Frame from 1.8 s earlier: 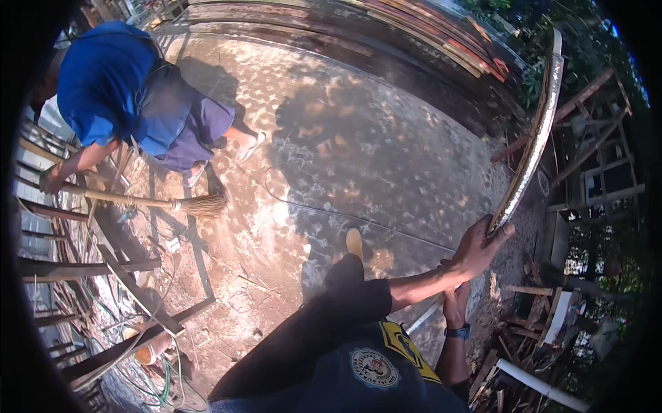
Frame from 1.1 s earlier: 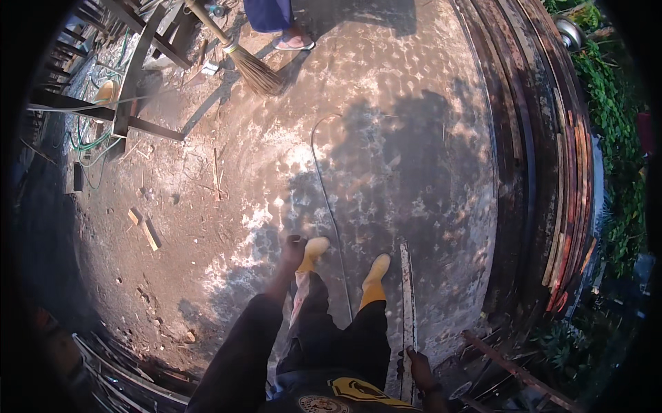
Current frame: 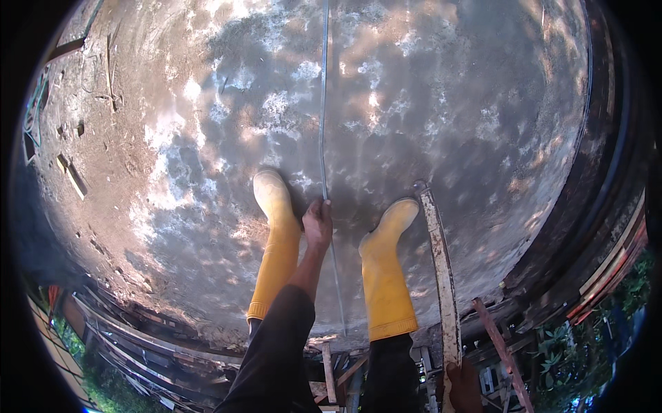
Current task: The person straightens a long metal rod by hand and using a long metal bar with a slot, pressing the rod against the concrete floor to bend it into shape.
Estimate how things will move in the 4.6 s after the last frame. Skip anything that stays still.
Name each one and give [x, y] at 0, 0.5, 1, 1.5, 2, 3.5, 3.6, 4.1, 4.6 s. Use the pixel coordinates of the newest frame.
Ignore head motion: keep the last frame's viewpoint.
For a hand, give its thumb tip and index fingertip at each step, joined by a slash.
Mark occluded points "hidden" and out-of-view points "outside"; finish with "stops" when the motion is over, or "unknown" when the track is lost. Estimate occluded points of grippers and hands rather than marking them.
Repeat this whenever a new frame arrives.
long white rusty metal bar with a slot: [446, 289] [421, 263] [436, 258] [423, 259] [416, 257] [393, 266] [393, 271] [388, 272] [388, 336]
long thin metal rod with a hooked end: [323, 165] [356, 173] [356, 176] [351, 179] [355, 178] [345, 179] [343, 179] [342, 170] [342, 170]
left hand: [328, 202]/[326, 204] [356, 195]/[352, 189] [356, 199]/[353, 192] [351, 200]/[351, 195] [356, 199]/[354, 196] [349, 198]/[340, 192] [344, 198]/[338, 192] [355, 218]/[358, 222] [408, 275]/[391, 273]
right hand: [448, 372]/[455, 357] [443, 363]/[437, 366] [462, 384]/[459, 382] [436, 401]/[436, 389] [416, 406]/[422, 397] [385, 397]/[397, 367] [385, 399]/[402, 371] outside/[408, 392] outside

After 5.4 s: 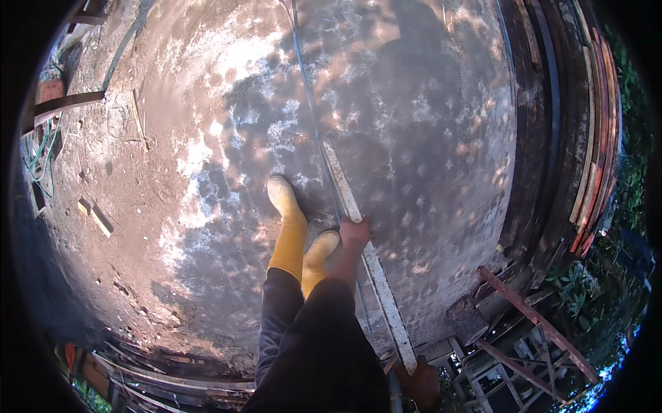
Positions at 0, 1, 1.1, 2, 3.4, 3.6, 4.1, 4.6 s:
long white rusty metal bar with a slot: [370, 258] [375, 254] [382, 252] [384, 255] [379, 236] [386, 230] [394, 223] [408, 226]
left hand: [368, 216]/[359, 218] [373, 214]/[364, 216] [379, 207]/[369, 210] [366, 215]/[364, 218] [324, 187]/[320, 185] [331, 187]/[326, 184] [337, 189]/[334, 188] [339, 190]/[335, 190]
right hand: [395, 367]/[415, 367] [402, 363]/[422, 361] [414, 364]/[434, 356] [409, 389]/[427, 371] [406, 365]/[427, 350] [415, 362]/[432, 351] [436, 362]/[447, 342] [473, 367]/[487, 344]

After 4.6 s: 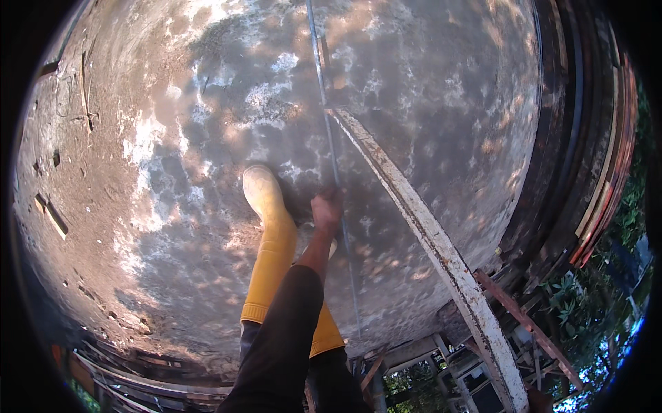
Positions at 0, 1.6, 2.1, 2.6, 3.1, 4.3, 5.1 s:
long white rusty metal bar with a slot: [440, 248] [448, 241] [432, 245] [403, 266] [400, 276] [445, 263] [459, 229]
long thin metal rod with a hooked end: [334, 160] [338, 162] [332, 167] [333, 161] [333, 161] [333, 161] [330, 143]
left hand: [344, 190]/[338, 189] [347, 194]/[342, 190] [341, 193]/[336, 189] [366, 207]/[391, 216] [394, 222]/[382, 230] [345, 230]/[342, 230] [342, 195]/[333, 193]
right hand: outside/[524, 390] outside/[524, 393] outside/[508, 388] outside/[452, 399] [423, 394]/[437, 385] [487, 395]/[504, 378] [526, 370]/[518, 358]

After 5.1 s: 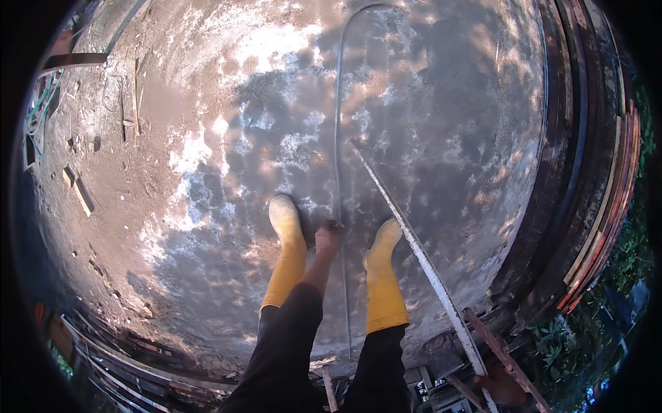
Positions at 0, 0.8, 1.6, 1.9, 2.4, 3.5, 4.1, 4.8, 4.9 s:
long white rusty metal bar with a slot: [427, 265] [438, 265] [457, 267] [452, 270] [440, 272] [433, 281] [424, 280] [409, 268] [408, 273]
long thin metal rod with a hooked end: [337, 186] [371, 201] [384, 200] [378, 202] [378, 202] [372, 203] [363, 202] [361, 187] [374, 191]
left hand: [343, 227]/[335, 224] [366, 223]/[368, 221] [377, 227]/[374, 223] [373, 227]/[372, 224] [375, 225]/[375, 225] [370, 229]/[368, 234] [363, 225]/[362, 229] [349, 195]/[344, 190] [344, 151]/[343, 149]
right hand: [470, 385]/[467, 377] [477, 382]/[476, 360] [493, 404]/[500, 380] [490, 409]/[499, 385] outside/[478, 397] outside/[480, 406] outside/[467, 408] [439, 395]/[450, 380] [437, 401]/[450, 384]

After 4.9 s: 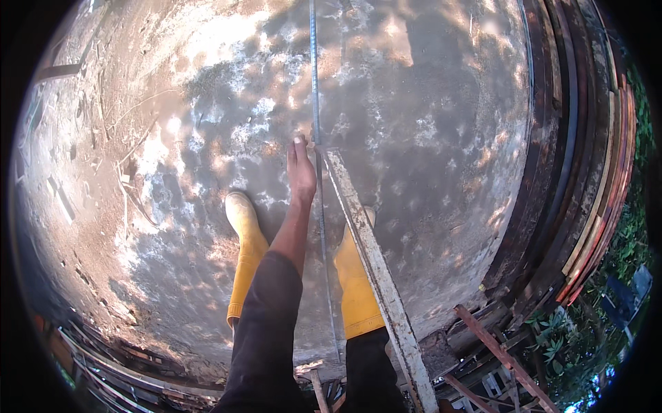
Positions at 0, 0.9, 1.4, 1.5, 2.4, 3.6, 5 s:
long white rusty metal bar with a slot: [380, 274] [359, 291] [382, 292] [400, 296] [444, 273] [444, 259] [421, 281]
long thin metal rod with a hooked end: [319, 178] [306, 160] [296, 152] [299, 155] [291, 133] [301, 178] [311, 181]
left hand: [297, 140]/[301, 139] [308, 77]/[312, 106] [295, 78]/[301, 107] [298, 78]/[302, 110] [298, 93]/[307, 130] [311, 174]/[324, 199] [321, 64]/[320, 70]
right hand: outside/[432, 400] outside/[410, 401] outside/[457, 409] outside/[487, 399] [441, 373]/[448, 365] [456, 362]/[461, 357] [419, 363]/[418, 365]

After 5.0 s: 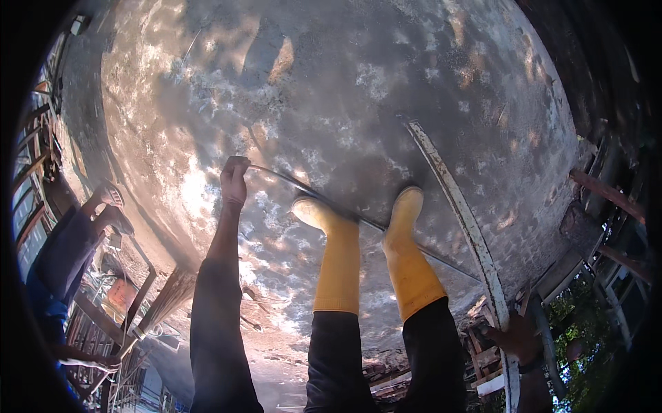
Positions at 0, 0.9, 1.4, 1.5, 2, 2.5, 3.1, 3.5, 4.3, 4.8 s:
long white rusty metal bar with a slot: [473, 232] [372, 251] [351, 237] [358, 244] [350, 313] [394, 371] [412, 332] [431, 388] outside hidden
long thin metal rod with a hooked end: [336, 208] [361, 216] [361, 216] [361, 216] [361, 216] [361, 216] [361, 216] [361, 216] [361, 216] hidden
left hand: [243, 163]/[248, 162] [300, 209]/[329, 211] [300, 204]/[323, 203] [304, 206]/[328, 206] [272, 206]/[295, 207] [409, 332]/[423, 336] [442, 313]/[440, 312] [410, 320]/[422, 324] [289, 329]/[307, 339] outside
right hand: [486, 327]/[499, 320] [445, 338]/[454, 320] [424, 301]/[429, 281] [428, 314]/[433, 292] outside outside [494, 399]/[470, 385] outside unknown

